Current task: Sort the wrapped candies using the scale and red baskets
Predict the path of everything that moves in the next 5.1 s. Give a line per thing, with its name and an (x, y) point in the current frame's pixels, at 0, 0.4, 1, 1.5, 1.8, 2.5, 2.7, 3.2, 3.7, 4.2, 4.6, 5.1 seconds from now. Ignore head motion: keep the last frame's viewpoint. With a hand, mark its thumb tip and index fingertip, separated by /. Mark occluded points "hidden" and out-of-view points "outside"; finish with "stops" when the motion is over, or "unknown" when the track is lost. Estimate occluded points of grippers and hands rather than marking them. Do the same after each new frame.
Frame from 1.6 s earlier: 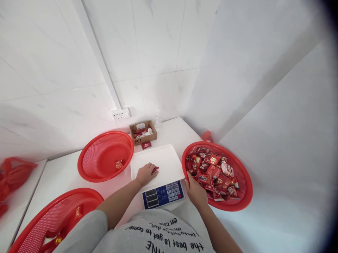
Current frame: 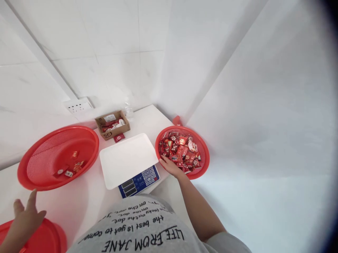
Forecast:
red candy with gold print: hidden hidden hidden (156, 150) (130, 165) (127, 166) (126, 166) (124, 167) stops
dark red candy packet: hidden hidden hidden hidden (145, 156) (127, 158) stops
red candy with white lettering: hidden hidden hidden hidden hidden hidden hidden hidden hidden (169, 156) (146, 153) (126, 153)
right hand: (159, 159)/(160, 155) (161, 154)/(166, 147) (171, 157)/(168, 154) (160, 148)/(161, 145) (144, 155)/(144, 148) (163, 159)/(162, 155) (163, 160)/(161, 156) (163, 160)/(161, 160) (166, 159)/(164, 158) (169, 157)/(167, 155) (148, 161)/(143, 159) (164, 160)/(162, 159)

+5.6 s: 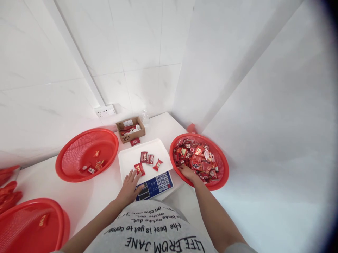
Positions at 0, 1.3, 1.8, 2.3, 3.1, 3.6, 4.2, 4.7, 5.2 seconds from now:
dark red candy packet: (150, 159) (150, 159) (150, 156) (150, 155) (149, 164) (153, 159) (151, 162) (146, 155) (141, 152)
small red twist candy: (158, 164) (158, 164) (156, 164) (154, 163) (149, 172) hidden hidden hidden (139, 163)
small orange candy: hidden (159, 168) (156, 162) hidden hidden hidden (136, 160) hidden hidden
left hand: (142, 185)/(141, 174) (152, 176)/(149, 163) (158, 173)/(158, 167) (149, 164)/(151, 153) (150, 169)/(150, 158) (151, 174)/(155, 164) (151, 169)/(152, 160) (146, 157)/(147, 153) (140, 145)/(140, 147)

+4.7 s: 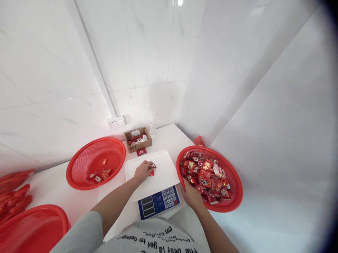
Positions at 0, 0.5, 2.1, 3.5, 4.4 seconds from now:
red plastic basket: (96, 163) (96, 163) (93, 166) (57, 177) (57, 177)
dark red candy packet: (153, 166) (148, 162) (157, 172) stops
small red twist candy: hidden (145, 174) (145, 185) stops
left hand: (153, 168)/(154, 164) (147, 156)/(146, 158) (96, 192)/(94, 189) unknown

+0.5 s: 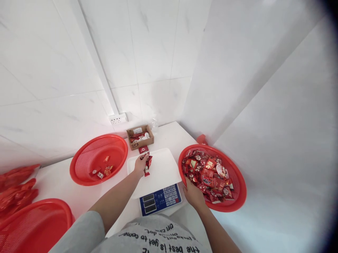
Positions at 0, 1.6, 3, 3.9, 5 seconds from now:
red plastic basket: (99, 160) (95, 163) (59, 174) stops
dark red candy packet: (149, 160) (159, 170) stops
small red twist candy: (147, 171) (147, 182) (147, 182) (147, 182) (111, 188)
left hand: (149, 154)/(148, 156) (98, 188)/(97, 185) unknown

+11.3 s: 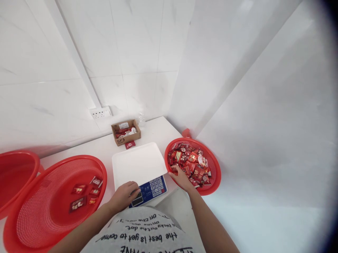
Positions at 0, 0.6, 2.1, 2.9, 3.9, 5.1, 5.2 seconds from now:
small orange candy: (174, 169) (173, 169) (117, 159) stops
dark red candy packet: hidden hidden hidden hidden (161, 154) (135, 163) (135, 163)
pink and red candy packet: hidden hidden hidden hidden (164, 165) (168, 167) (172, 169)
left hand: (139, 190)/(139, 194) (139, 189)/(138, 194) (137, 195)/(136, 199) (136, 196)/(135, 199) (139, 194)/(138, 198) (133, 187)/(134, 188) (129, 179)/(130, 176)
right hand: (170, 172)/(170, 167) (171, 169)/(171, 168) (171, 163)/(170, 161) (168, 163)/(169, 158) (163, 155)/(160, 155) (167, 158)/(168, 158) (172, 160)/(172, 159)

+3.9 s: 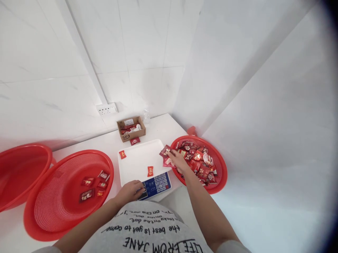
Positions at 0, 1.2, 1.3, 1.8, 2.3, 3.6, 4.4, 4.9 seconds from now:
small orange candy: (123, 155) (123, 155) (123, 155) (133, 156) (135, 159) (134, 159) (136, 158) (138, 154)
small orange candy: (150, 171) (150, 171) (150, 171) (150, 171) hidden hidden (150, 167) (144, 166)
dark red candy packet: (165, 151) (140, 159) (140, 159) (142, 159) (142, 159) (142, 159) (144, 159) (145, 158)
pink and red candy packet: (168, 162) (173, 164) (177, 166) (187, 172) (153, 169) (149, 175) hidden hidden
left hand: (144, 189)/(142, 192) (138, 182)/(139, 183) (134, 174)/(136, 171) (138, 168)/(138, 158) (139, 173)/(138, 161) (142, 173)/(146, 168) (152, 170)/(151, 158) (143, 168)/(145, 159)
right hand: (167, 152)/(165, 151) (172, 155)/(173, 155) (177, 157)/(177, 157) (187, 163)/(187, 163) (153, 160)/(154, 156) (146, 168)/(146, 160) (174, 174)/(175, 168) (174, 174)/(175, 169)

